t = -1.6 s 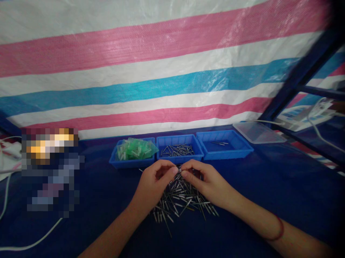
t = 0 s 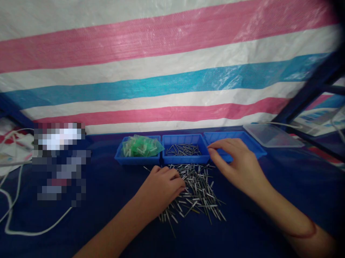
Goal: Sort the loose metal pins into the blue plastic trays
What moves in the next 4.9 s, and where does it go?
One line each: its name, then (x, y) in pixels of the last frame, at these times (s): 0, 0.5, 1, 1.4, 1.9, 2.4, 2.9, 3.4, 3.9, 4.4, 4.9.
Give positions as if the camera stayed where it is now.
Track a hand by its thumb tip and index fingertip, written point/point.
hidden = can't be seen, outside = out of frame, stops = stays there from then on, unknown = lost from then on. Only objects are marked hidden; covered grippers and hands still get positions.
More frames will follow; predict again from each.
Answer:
metal pin: hidden hidden (189, 174) (189, 170) (192, 168) hidden hidden hidden hidden hidden hidden
metal pin: hidden hidden hidden hidden hidden hidden hidden (190, 174) (189, 172) (190, 169) (195, 165)
left hand: (184, 188)/(183, 188) (182, 188)/(180, 185) (187, 176)/(190, 176) (187, 171)/(188, 172) (186, 172)/(188, 172) (182, 181)/(182, 177) (183, 186)/(179, 185) (189, 177)/(189, 175) (188, 173)/(187, 171) (184, 171)/(184, 168) (187, 175)/(187, 168)
right hand: (212, 151)/(209, 151) (193, 182)/(190, 183) (193, 177)/(189, 181) (194, 175)/(191, 178) (198, 171)/(197, 174) (237, 135)/(234, 138) (203, 162)/(199, 164) (195, 176)/(188, 177) (192, 176)/(189, 180) (194, 173)/(191, 172) (204, 163)/(202, 165)

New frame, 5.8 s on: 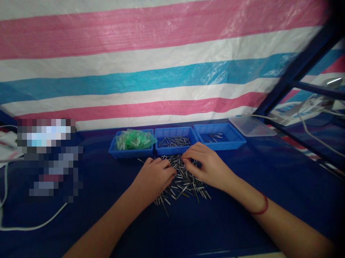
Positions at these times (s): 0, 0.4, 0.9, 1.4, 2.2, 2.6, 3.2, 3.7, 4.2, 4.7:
metal pin: hidden (177, 166) (178, 161) (179, 158) hidden hidden hidden hidden hidden hidden
metal pin: hidden hidden hidden hidden hidden hidden (177, 168) (180, 161) (179, 158) (187, 155)
left hand: (174, 176)/(173, 176) (173, 166)/(176, 167) (177, 162)/(176, 161) (174, 160)/(175, 159) (172, 183)/(169, 176) (172, 177)/(171, 175) (176, 171)/(175, 170) (178, 160)/(177, 159) (175, 159)/(175, 158) (179, 163)/(179, 161)
right hand: (186, 160)/(183, 164) (180, 170)/(177, 171) (181, 163)/(177, 163) (182, 162)/(181, 163) (221, 127)/(220, 127) (193, 150)/(189, 150) (180, 169)/(179, 174) (182, 164)/(181, 167) (182, 163)/(181, 163) (186, 159)/(187, 160)

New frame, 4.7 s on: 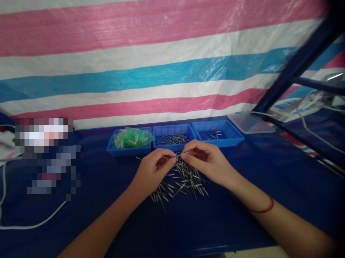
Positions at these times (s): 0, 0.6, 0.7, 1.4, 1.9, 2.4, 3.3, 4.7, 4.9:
left hand: (176, 161)/(176, 159) (170, 179)/(168, 176) (169, 176)/(167, 176) (175, 160)/(177, 156) (174, 157)/(174, 156) (174, 162)/(174, 159) (177, 176)/(181, 173) (176, 162)/(174, 160) (175, 161)/(172, 160)
right hand: (182, 157)/(183, 157) (219, 126)/(217, 126) (215, 128)/(213, 129) (177, 161)/(176, 168) (179, 160)/(177, 164) (182, 156)/(186, 162) (192, 147)/(188, 141) (180, 160)/(177, 159) (181, 158)/(177, 158)

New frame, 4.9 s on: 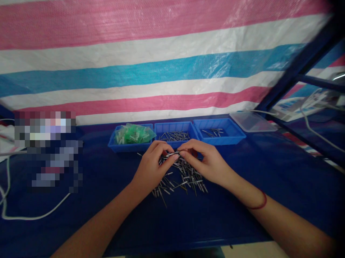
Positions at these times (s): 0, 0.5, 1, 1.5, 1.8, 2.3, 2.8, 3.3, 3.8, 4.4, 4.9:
metal pin: (174, 153) (212, 118) hidden hidden hidden hidden hidden hidden hidden hidden hidden
metal pin: hidden hidden hidden (177, 154) (177, 150) (177, 152) (181, 148) hidden hidden hidden hidden
left hand: (176, 157)/(173, 155) (171, 170)/(168, 169) (172, 170)/(168, 171) (177, 158)/(177, 159) (173, 154)/(174, 154) (173, 153)/(174, 153) (176, 157)/(177, 154) (171, 167)/(177, 165) (173, 159)/(174, 161) (177, 155)/(173, 151) (174, 153)/(174, 150)
right hand: (182, 154)/(178, 154) (218, 122)/(215, 125) (191, 144)/(188, 147) (180, 159)/(178, 161) (182, 151)/(180, 153) (179, 156)/(176, 158) (187, 146)/(187, 150) (216, 124)/(217, 118) (191, 146)/(187, 146) (181, 156)/(177, 157) (179, 157)/(174, 157)

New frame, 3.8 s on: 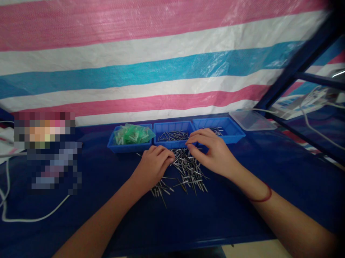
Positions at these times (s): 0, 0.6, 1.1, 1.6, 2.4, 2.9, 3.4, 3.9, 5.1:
metal pin: hidden hidden hidden hidden hidden (177, 157) (174, 151) (174, 151) hidden
left hand: (173, 159)/(174, 161) (176, 156)/(172, 151) (173, 153)/(173, 151) (172, 154)/(173, 153) (188, 183)/(188, 180) (174, 159)/(175, 159) (169, 153)/(170, 150) (169, 152)/(169, 151) (177, 169)/(177, 169)
right hand: (190, 146)/(186, 147) (180, 157)/(176, 157) (179, 157)/(173, 158) (181, 154)/(179, 152) (193, 139)/(190, 132) (179, 162)/(176, 160) (180, 154)/(176, 155) (178, 155)/(175, 155) (190, 144)/(185, 141)

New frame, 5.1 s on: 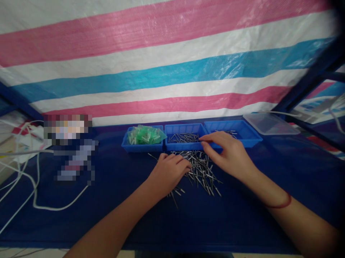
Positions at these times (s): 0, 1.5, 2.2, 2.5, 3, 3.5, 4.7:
metal pin: hidden (191, 154) (188, 154) (216, 122) hidden hidden hidden
left hand: (190, 169)/(189, 170) (191, 162)/(192, 160) (190, 159)/(186, 156) (185, 165)/(187, 164) (194, 178)/(190, 175) (184, 156)/(184, 159) (188, 158)/(185, 155)
right hand: (204, 145)/(199, 142) (193, 156)/(193, 157) (195, 157)/(191, 157) (222, 130)/(220, 133) (213, 137)/(210, 139) (194, 157)/(192, 158) (195, 156)/(191, 157)

